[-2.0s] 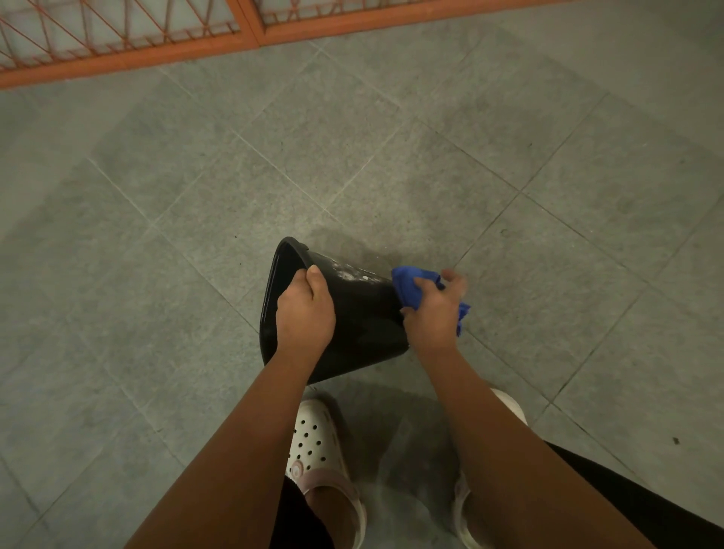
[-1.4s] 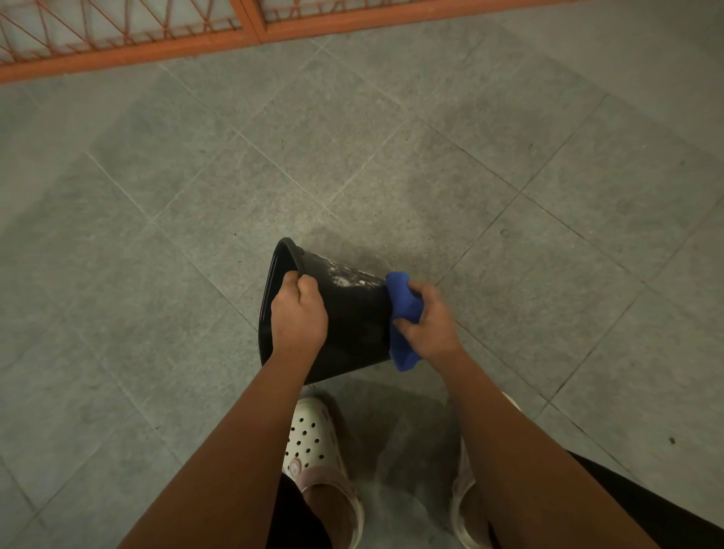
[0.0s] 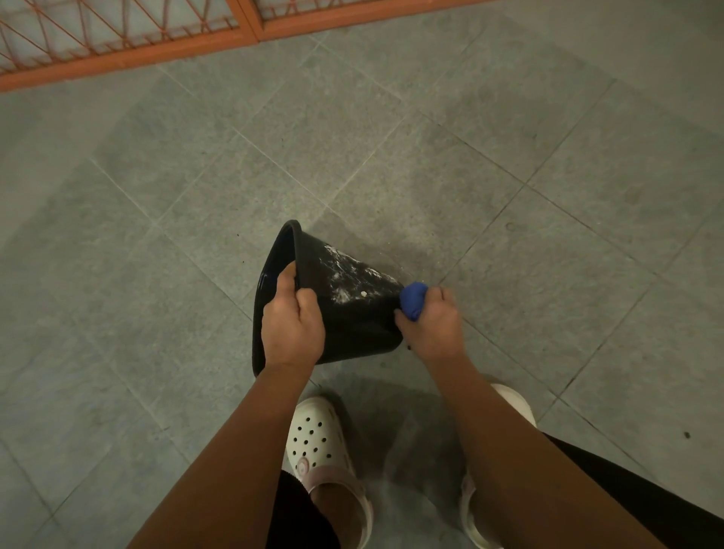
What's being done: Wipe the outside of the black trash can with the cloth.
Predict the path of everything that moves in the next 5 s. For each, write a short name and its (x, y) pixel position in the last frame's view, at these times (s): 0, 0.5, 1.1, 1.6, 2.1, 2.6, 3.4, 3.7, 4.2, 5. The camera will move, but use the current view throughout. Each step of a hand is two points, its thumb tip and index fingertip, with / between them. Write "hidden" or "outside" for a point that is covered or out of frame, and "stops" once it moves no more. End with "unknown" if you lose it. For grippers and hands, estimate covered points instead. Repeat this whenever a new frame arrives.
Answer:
blue cloth: (414, 302) (404, 310) (402, 308) (405, 311) (394, 311) (389, 313) (387, 309) (387, 298) (388, 297) (365, 301)
left hand: (302, 284)/(300, 258) (297, 286)/(301, 261) (296, 274)/(305, 268) (291, 275)/(295, 270) (298, 277)/(288, 255) (300, 275)/(292, 252) (300, 270)/(291, 248) (315, 271)/(306, 248) (317, 271)/(308, 247) (312, 267)/(303, 246)
right hand: (399, 312)/(422, 294) (390, 323)/(409, 295) (396, 315)/(409, 288) (405, 315)/(410, 289) (397, 317)/(398, 295) (393, 323)/(395, 295) (388, 313)/(391, 291) (387, 291)/(394, 277) (388, 293)/(394, 276) (371, 312)/(368, 279)

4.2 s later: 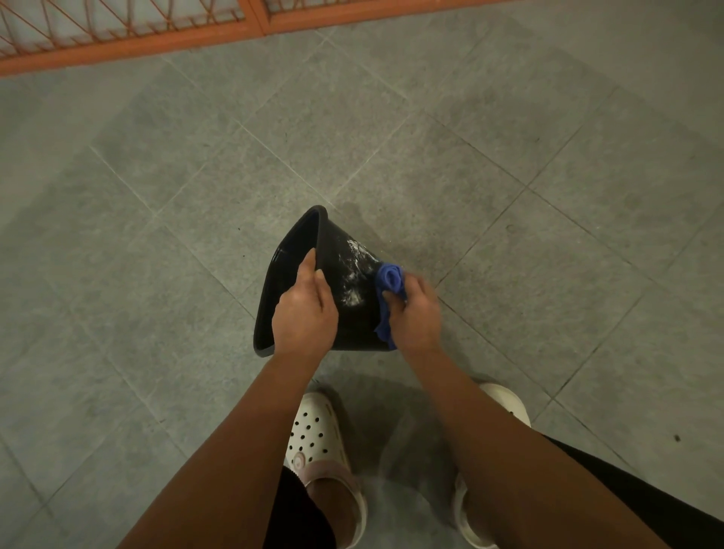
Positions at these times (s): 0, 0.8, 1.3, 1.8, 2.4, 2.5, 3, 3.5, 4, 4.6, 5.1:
black trash can: (328, 288) (328, 288) (329, 288) (331, 287) (334, 287) (334, 286) (337, 285) (336, 287) (339, 292) (338, 302) (337, 302)
blue cloth: (389, 295) (367, 298) (357, 298) (357, 294) (374, 275) (384, 283) (376, 266) (355, 264) (372, 271) (351, 270) (362, 265)
left hand: (322, 267)/(313, 242) (317, 263)/(307, 241) (311, 263)/(304, 243) (322, 259)/(312, 237) (331, 256)/(325, 235) (332, 256)/(326, 235) (344, 260)/(339, 237) (329, 260)/(330, 238) (340, 274)/(340, 253) (323, 267)/(325, 244) (327, 270)/(327, 246)
right hand: (390, 291)/(396, 274) (372, 310)/(371, 276) (364, 307)/(363, 275) (358, 296)/(364, 270) (374, 269)/(380, 257) (385, 278)/(391, 265) (375, 266)/(383, 257) (351, 264)/(363, 255) (373, 268)/(380, 256) (355, 277)/(356, 251) (362, 271)/(367, 251)

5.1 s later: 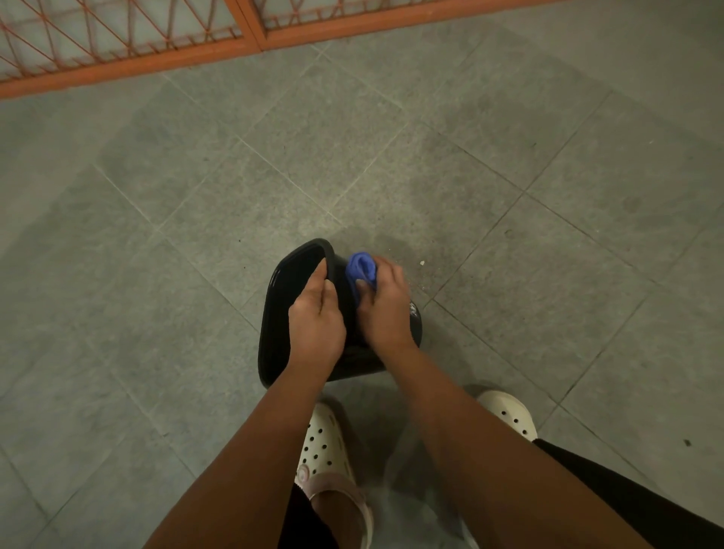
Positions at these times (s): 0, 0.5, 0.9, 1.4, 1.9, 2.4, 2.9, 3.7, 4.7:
blue cloth: (361, 275) (376, 287) (365, 277) (369, 282) (384, 295) (396, 308) (397, 307) (407, 313) (391, 300)
right hand: (361, 281)/(366, 261) (374, 293)/(378, 275) (365, 284)/(369, 265) (370, 291)/(375, 268) (385, 303)/(380, 279) (394, 312)/(410, 284) (400, 321)/(407, 289) (416, 309)/(418, 288) (382, 309)/(386, 282)

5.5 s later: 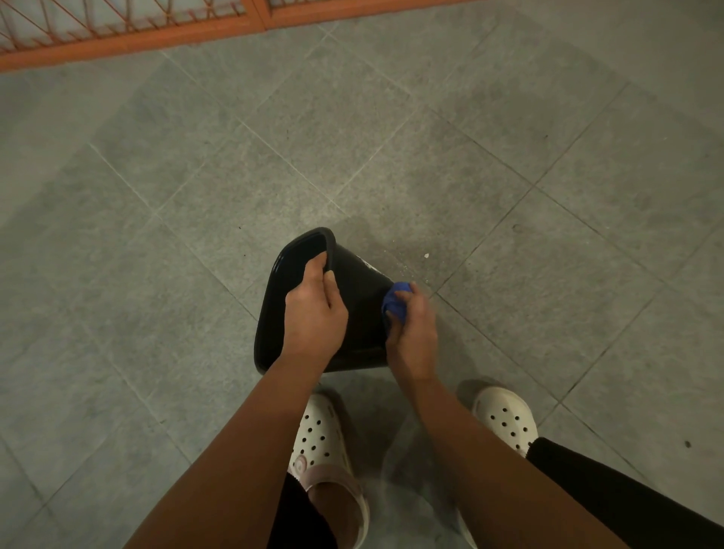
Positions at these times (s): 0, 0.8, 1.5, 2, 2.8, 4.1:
black trash can: (334, 304) (334, 310) (347, 315) (347, 297) (342, 296) (339, 292)
blue cloth: (396, 304) (408, 316) (417, 301) (416, 311) (409, 301) (413, 306)
left hand: (327, 268)/(327, 248) (324, 278)/(327, 262) (328, 261)/(324, 253) (339, 262)/(345, 260) (321, 267)/(318, 250) (328, 268)/(323, 247)
right hand: (392, 313)/(399, 291) (410, 305)/(420, 281) (416, 303)/(432, 275) (415, 321)/(437, 290) (412, 312)/(426, 270) (420, 300)/(427, 277)

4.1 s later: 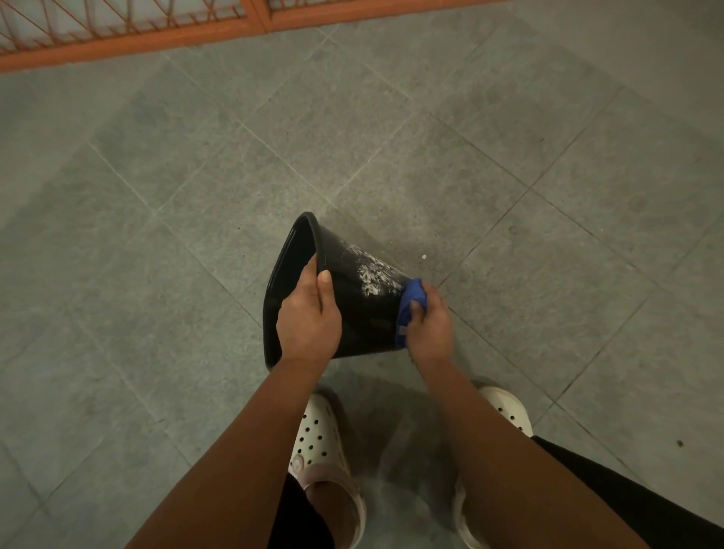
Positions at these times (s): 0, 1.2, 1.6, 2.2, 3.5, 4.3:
blue cloth: (409, 307) (394, 296) (401, 302) (402, 305) (395, 302) (395, 299)
left hand: (326, 269)/(321, 248) (325, 272)/(323, 252) (338, 277)/(332, 258) (340, 279)/(332, 261) (332, 274)/(339, 273) (336, 274)/(341, 274)
right hand: (416, 301)/(423, 278) (400, 310)/(402, 277) (407, 305)/(410, 282) (407, 304)/(415, 286) (393, 303)/(407, 282) (389, 324)/(397, 275)

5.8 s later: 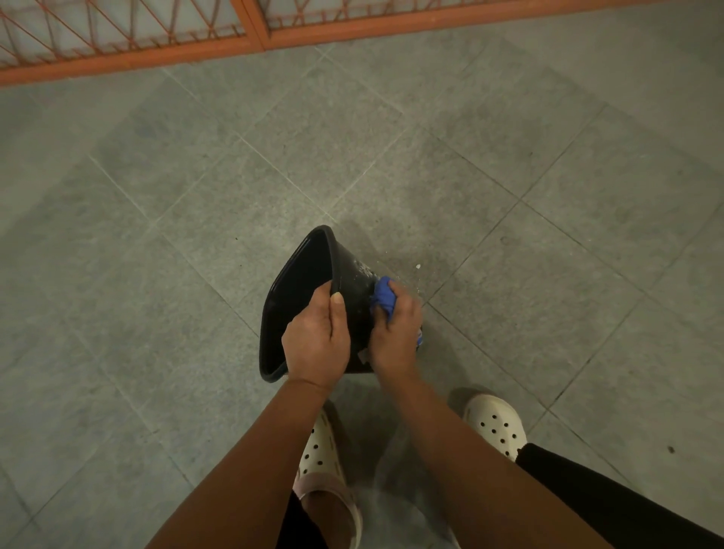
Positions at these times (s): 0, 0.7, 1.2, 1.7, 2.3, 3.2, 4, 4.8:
blue cloth: (385, 300) (364, 284) (372, 281) (383, 292) (376, 292) (358, 296) (356, 300) (366, 285)
left hand: (338, 290)/(342, 284) (332, 290)/(343, 278) (336, 291)/(345, 280) (336, 295)/(346, 287) (331, 284)/(345, 298) (314, 266)/(337, 279) (314, 269)/(334, 279) (321, 278)/(336, 274)
right hand: (377, 306)/(387, 282) (360, 294)/(367, 264) (370, 286)/(377, 260) (379, 295)/(391, 269) (369, 306)/(378, 273) (354, 304)/(359, 284) (343, 311)/(353, 284) (363, 290)/(371, 270)

